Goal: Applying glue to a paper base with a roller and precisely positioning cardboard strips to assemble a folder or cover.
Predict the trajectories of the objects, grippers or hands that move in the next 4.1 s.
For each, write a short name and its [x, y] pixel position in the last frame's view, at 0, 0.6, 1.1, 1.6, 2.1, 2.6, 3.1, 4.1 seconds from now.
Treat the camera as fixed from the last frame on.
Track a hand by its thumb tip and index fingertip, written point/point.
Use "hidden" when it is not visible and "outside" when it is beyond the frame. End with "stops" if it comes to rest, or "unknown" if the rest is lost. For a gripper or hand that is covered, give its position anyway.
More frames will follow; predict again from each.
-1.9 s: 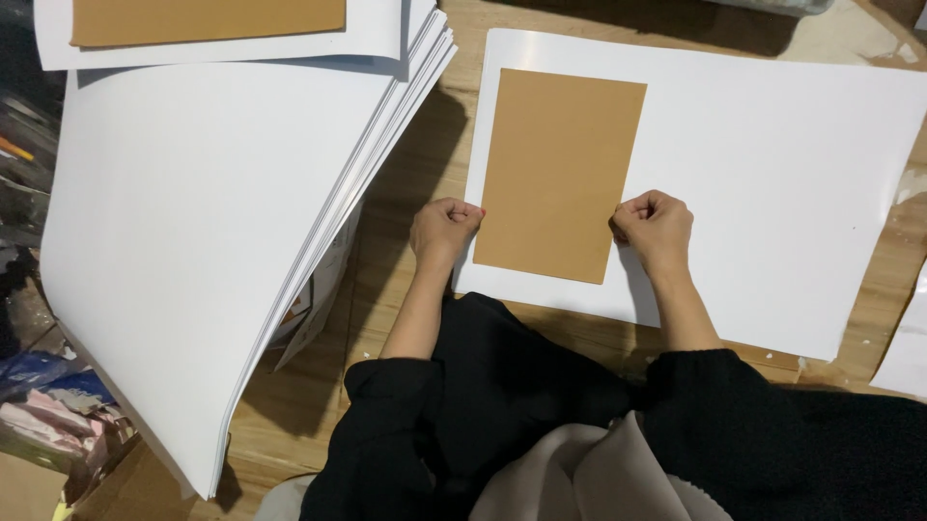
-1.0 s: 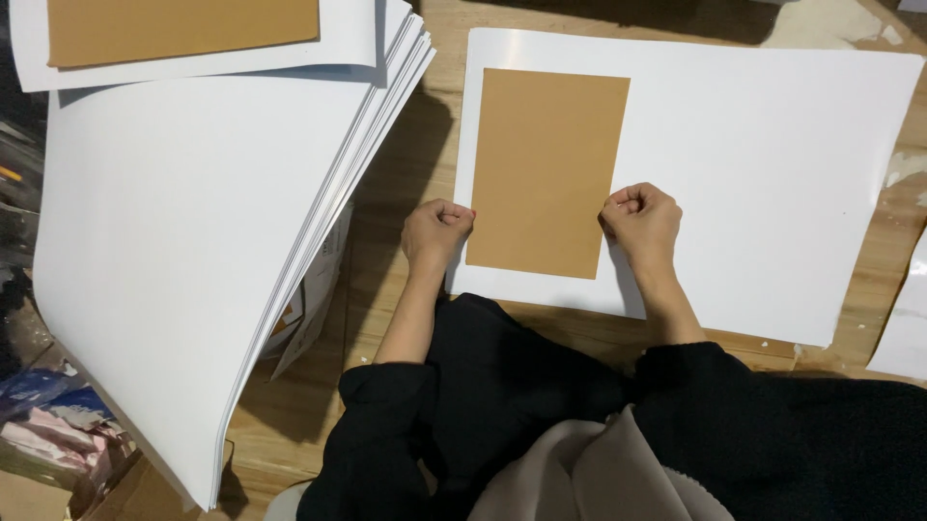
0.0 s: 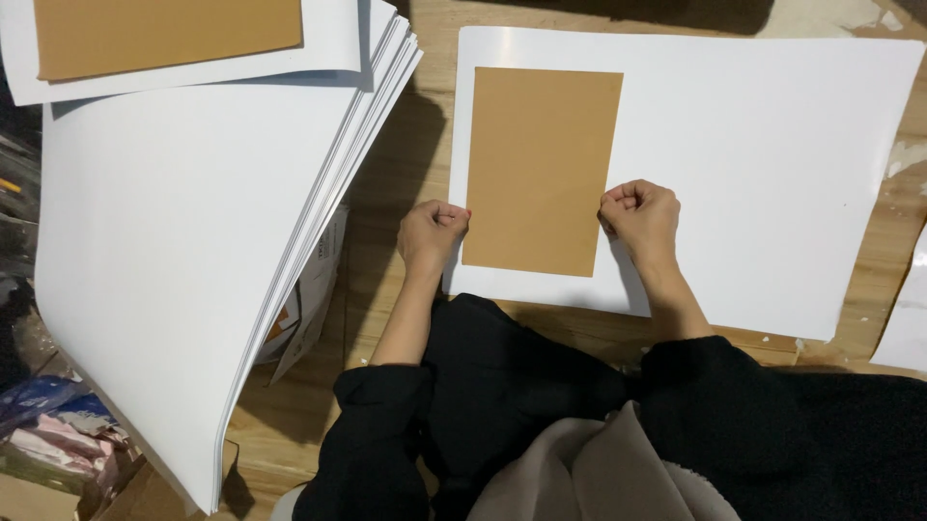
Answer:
left hand: [463, 219]/[462, 218] [520, 152]/[517, 117] [566, 171]/[550, 101] [707, 325]/[770, 273] [715, 327]/[755, 277] [672, 330]/[689, 284] [683, 337]/[679, 286] [624, 252]/[624, 221]
right hand: [604, 207]/[608, 204] [560, 159]/[581, 117] [602, 155]/[635, 105] [838, 62]/[863, 26] [899, 90]/outside [834, 250]/[846, 238] outside outside

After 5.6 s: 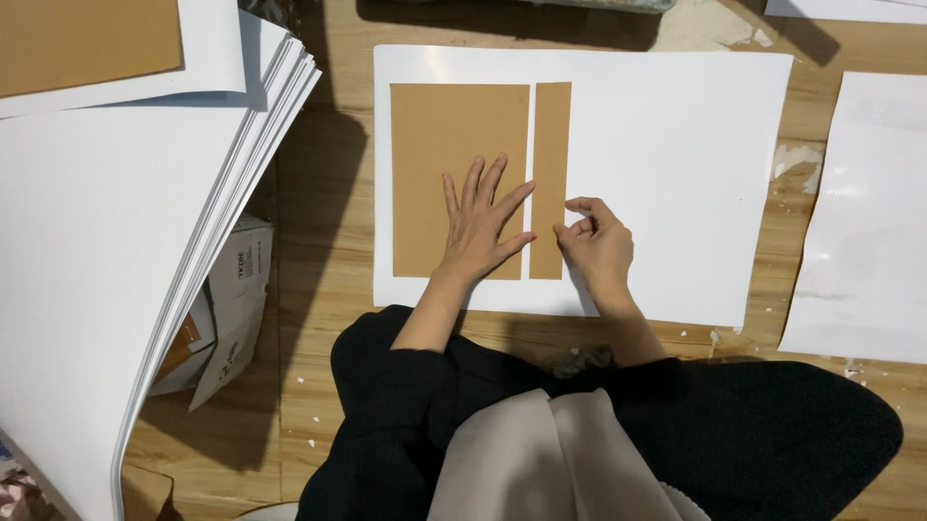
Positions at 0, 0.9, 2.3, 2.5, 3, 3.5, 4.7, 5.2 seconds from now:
right hand: [561, 231]/[570, 210] [558, 234]/[566, 211] [556, 236]/[565, 211] [556, 236]/[565, 211] [556, 236]/[565, 211] [556, 235]/[564, 212] [915, 206]/[926, 211] outside

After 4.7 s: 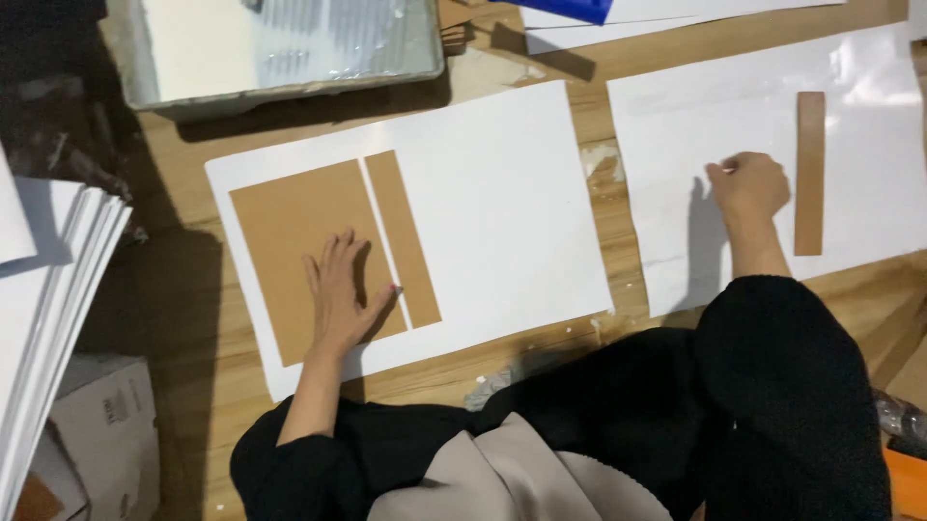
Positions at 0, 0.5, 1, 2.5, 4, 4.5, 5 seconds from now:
narrow brown cardboard strip: [810, 174] [812, 167] [768, 155] [429, 237] stops
left hand: [397, 287]/[369, 241] [401, 276]/[374, 237] [397, 284]/[371, 242] [434, 286]/[416, 234] [432, 282]/[416, 232] [413, 343]/[383, 280] [414, 342]/[395, 286]
right hand: [702, 170]/[715, 171] [788, 201]/[833, 214] [734, 209]/[746, 204] [460, 268]/[468, 270] [453, 265]/[467, 272] [446, 329]/[449, 306] [435, 334]/[441, 321]

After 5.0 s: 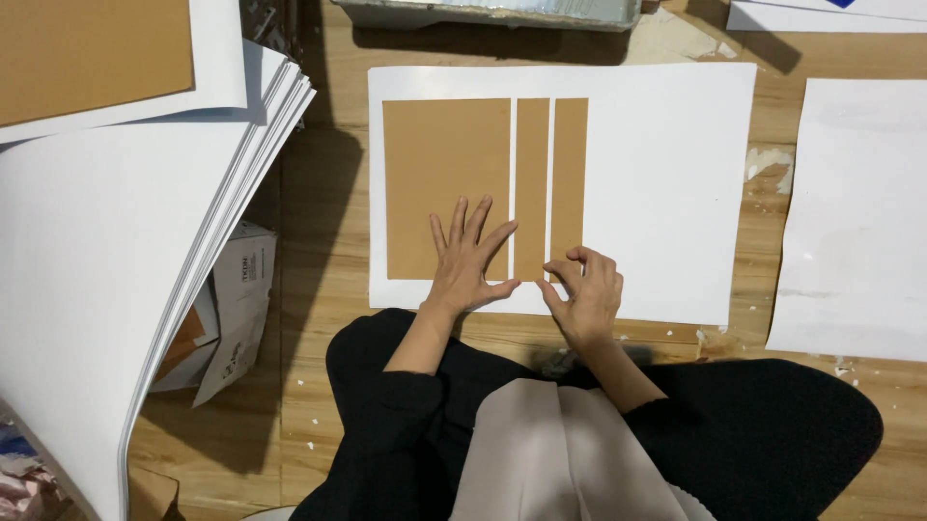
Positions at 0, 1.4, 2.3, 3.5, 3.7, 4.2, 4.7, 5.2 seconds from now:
left hand: [519, 284]/[517, 224] [556, 286]/[553, 226] [554, 284]/[555, 230] [499, 192]/[507, 162] [534, 156]/[534, 117] [544, 145]/[540, 101] [493, 185]/[480, 141] [500, 209]/[494, 169]
right hand: [541, 283]/[550, 272] [572, 291]/[587, 256] [572, 289]/[585, 258] [596, 202]/[592, 179] [563, 159]/[570, 120] [551, 143]/[565, 101] [564, 190]/[584, 148] [536, 219]/[565, 174]

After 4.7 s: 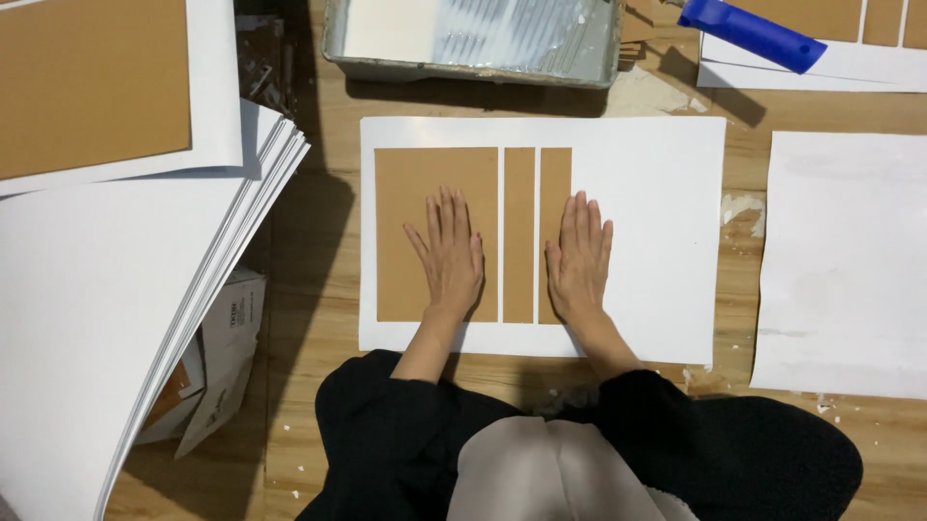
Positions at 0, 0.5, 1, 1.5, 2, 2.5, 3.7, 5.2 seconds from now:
left hand: [481, 232]/[468, 191] [488, 254]/[482, 215] [385, 277]/[380, 276] [405, 305]/[408, 310] [414, 309]/[417, 329] [434, 307]/[420, 315] [397, 260]/[394, 278] [461, 285]/[464, 289]
right hand: [550, 237]/[568, 198] [524, 264]/[551, 220] [648, 293]/[662, 282] [636, 327]/[636, 327] [608, 334]/[602, 344] [588, 348]/[598, 351] outside unknown

